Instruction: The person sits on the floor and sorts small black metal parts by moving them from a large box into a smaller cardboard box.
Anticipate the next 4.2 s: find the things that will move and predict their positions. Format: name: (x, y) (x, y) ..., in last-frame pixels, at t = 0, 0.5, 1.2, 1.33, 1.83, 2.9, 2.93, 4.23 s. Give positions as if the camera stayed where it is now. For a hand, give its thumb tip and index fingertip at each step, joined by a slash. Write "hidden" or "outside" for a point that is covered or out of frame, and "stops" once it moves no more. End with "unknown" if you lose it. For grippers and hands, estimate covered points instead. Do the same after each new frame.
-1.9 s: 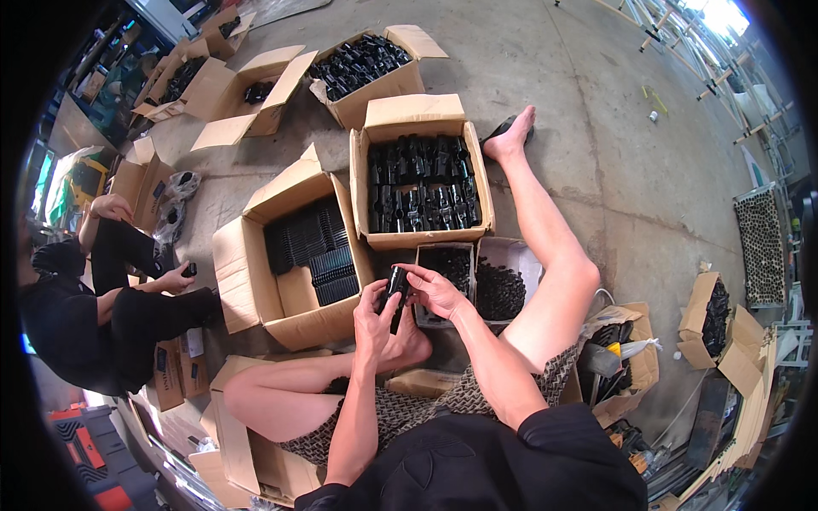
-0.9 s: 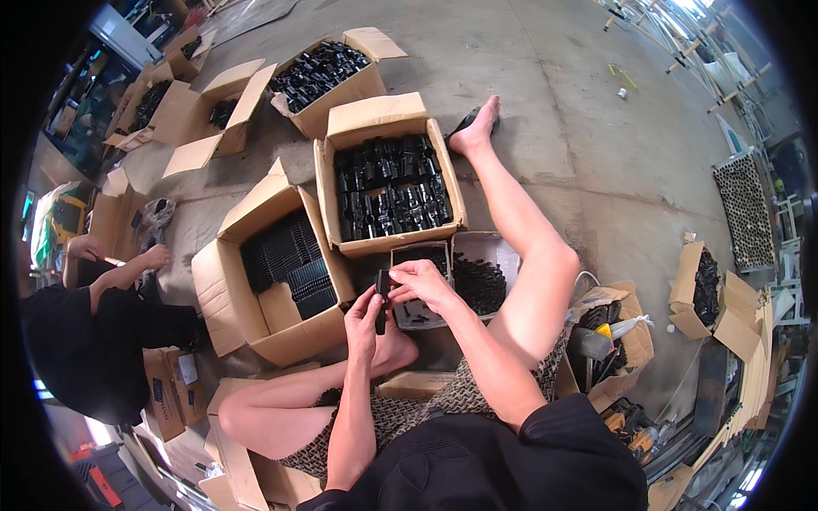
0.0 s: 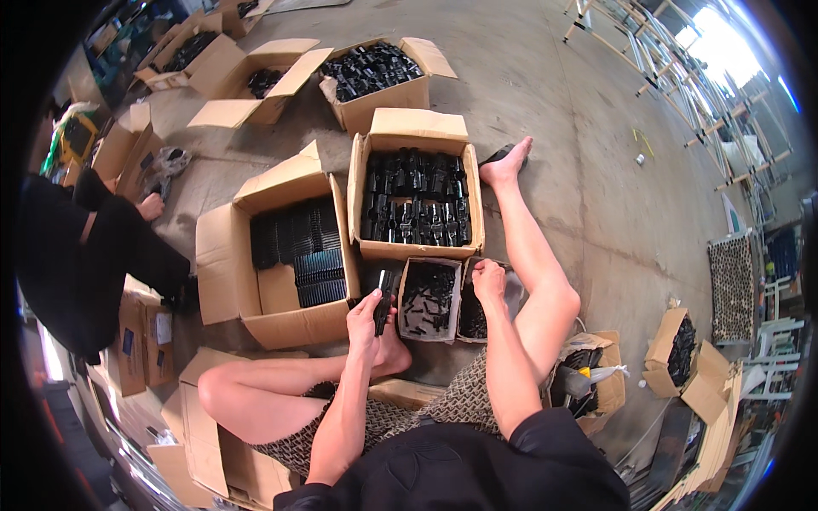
left hand: (377, 291)/(386, 292) (381, 290)/(383, 282) (383, 292)/(379, 282) (383, 293)/(379, 283) (387, 296)/(384, 286) (389, 300)/(394, 302) (389, 302)/(394, 302) (389, 315)/(378, 302)
right hand: (477, 270)/(478, 267) (398, 291)/(399, 284) (395, 290)/(398, 286) (395, 287)/(399, 292) (399, 291)/(404, 293) (404, 307)/(397, 283) (403, 309)/(395, 286) (419, 299)/(420, 295)

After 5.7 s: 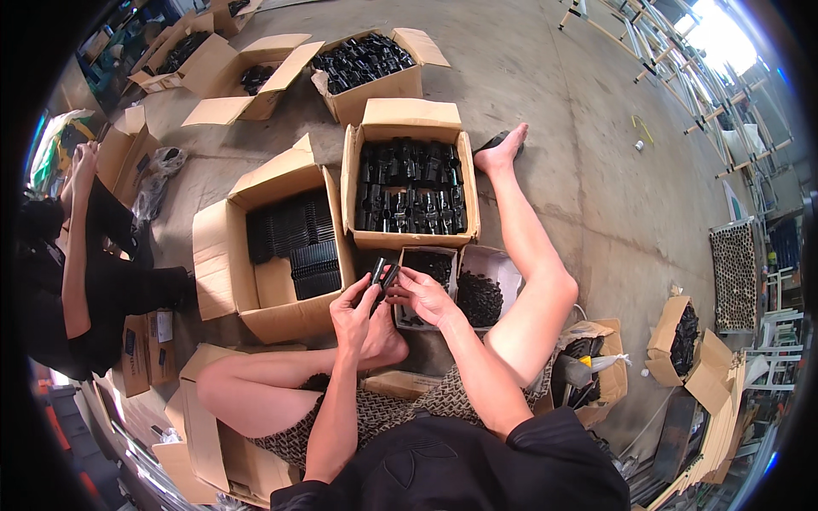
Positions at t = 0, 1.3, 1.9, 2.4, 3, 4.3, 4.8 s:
black metal folding hinge: (382, 282) (375, 298) (379, 295) stops
right hand: (403, 273)/(388, 270) (471, 258)/(470, 262) (443, 259)/(443, 252) (392, 290)/(393, 284) stops

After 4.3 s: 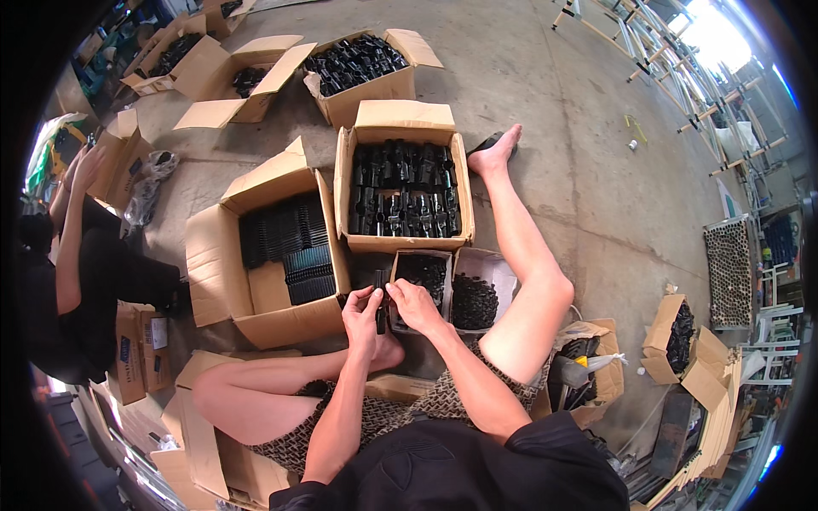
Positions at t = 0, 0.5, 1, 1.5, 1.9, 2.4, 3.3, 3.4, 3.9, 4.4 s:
black metal folding hinge: (380, 299) (378, 301) (379, 302) (394, 290) (444, 198) (446, 216) (454, 219) stops
black metal folding hinge: hidden hidden hidden hidden hidden (292, 294) (309, 257) (342, 282) (356, 291) (367, 288)
left hand: (378, 292)/(375, 288) (376, 293)/(374, 289) (374, 294)/(373, 291) (368, 297)/(368, 284) (296, 273)/(290, 266) (292, 284)/(290, 283) (311, 268)/(302, 263) (338, 279)/(329, 271) (363, 297)/(349, 282) (374, 295)/(364, 281)
right hand: (389, 288)/(396, 291) (388, 289)/(394, 288) (387, 289)/(394, 291) (389, 289)/(388, 291) (436, 187)/(440, 189) (440, 216)/(443, 207) (378, 258)/(372, 258) (362, 272)/(352, 277) (366, 291)/(357, 300) (382, 282)/(379, 291)

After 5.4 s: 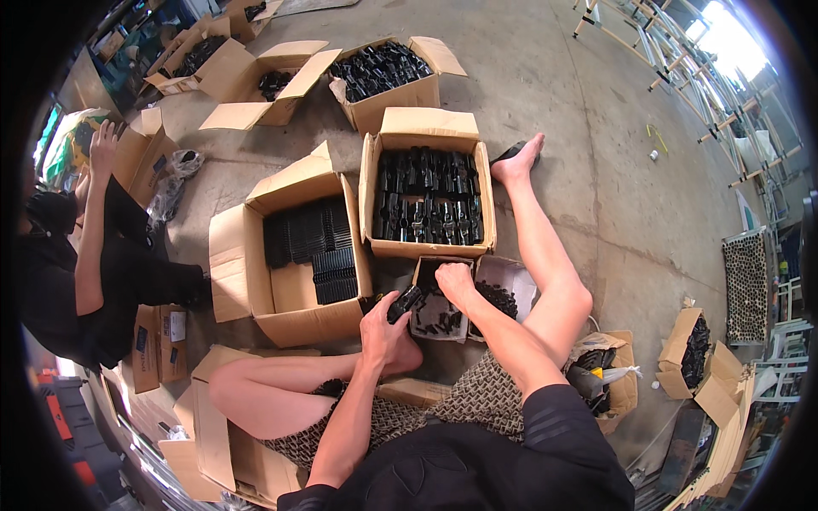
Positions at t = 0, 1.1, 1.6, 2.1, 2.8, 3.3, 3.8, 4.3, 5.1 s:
left hand: (409, 315)/(396, 293) (418, 318)/(407, 297) (415, 315)/(403, 294) (414, 313)/(403, 292) (414, 310)/(404, 291) (413, 303)/(406, 285) (406, 297)/(404, 283) (418, 306)/(412, 289) (401, 295)/(403, 289)
right hand: (444, 275)/(446, 279) (431, 285)/(431, 280) (408, 304)/(404, 303) (415, 296)/(411, 295) (415, 295)/(415, 291) (422, 288)/(414, 278) (428, 282)/(415, 280) (428, 279)/(422, 287) (485, 279)/(484, 281)

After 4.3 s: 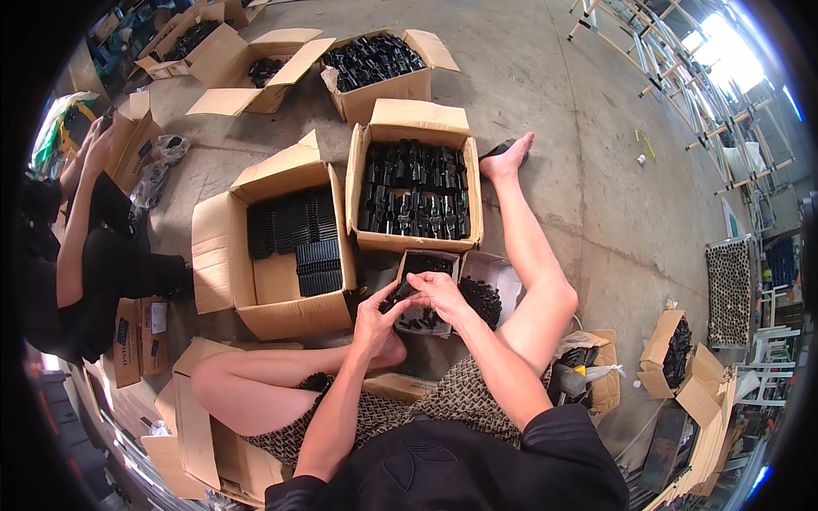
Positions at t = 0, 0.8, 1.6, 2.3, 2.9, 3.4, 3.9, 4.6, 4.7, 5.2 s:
black metal folding hinge: (399, 293) (385, 296) (385, 290) (385, 287) (387, 289) (388, 288) (388, 288) (391, 294) (387, 290) (376, 288)
left hand: (402, 300)/(396, 283) (384, 289)/(386, 283) (380, 284)/(384, 278) (381, 284)/(380, 278) (382, 283)/(380, 277) (383, 285)/(383, 279) (383, 285)/(384, 280) (392, 303)/(393, 300) (392, 300)/(386, 290) (381, 295)/(367, 282)
right hand: (412, 273)/(406, 281) (468, 274)/(467, 276) (395, 287)/(397, 280) (394, 287)/(397, 282) (392, 284)/(400, 286) (395, 284)/(401, 286) (396, 283)/(402, 290) (398, 313)/(391, 293) (389, 316)/(385, 304) (416, 309)/(416, 307)

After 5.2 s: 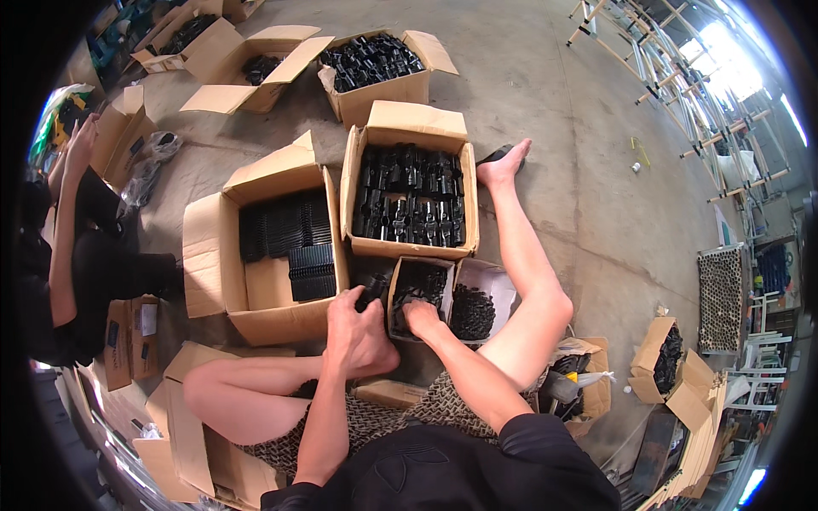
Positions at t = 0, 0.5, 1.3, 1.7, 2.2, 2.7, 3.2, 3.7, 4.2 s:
black metal folding hinge: (371, 294) (390, 314) (385, 301) (385, 299) (386, 299) (395, 295) (383, 288) (378, 290) (376, 289)
left hand: (376, 302)/(362, 287) (383, 325)/(376, 309) (389, 315)/(380, 292) (388, 312)/(381, 293) (390, 312)/(383, 293) (399, 306)/(392, 291) (387, 297)/(379, 282) (379, 292)/(372, 282) (375, 290)/(367, 279)
right hand: (410, 314)/(409, 313) (416, 325)/(413, 322) (387, 302)/(386, 300) (387, 299)/(387, 299) (387, 297)/(390, 295) (400, 293)/(394, 306) (398, 285)/(391, 285) (386, 291)/(384, 285) (385, 294)/(384, 284)

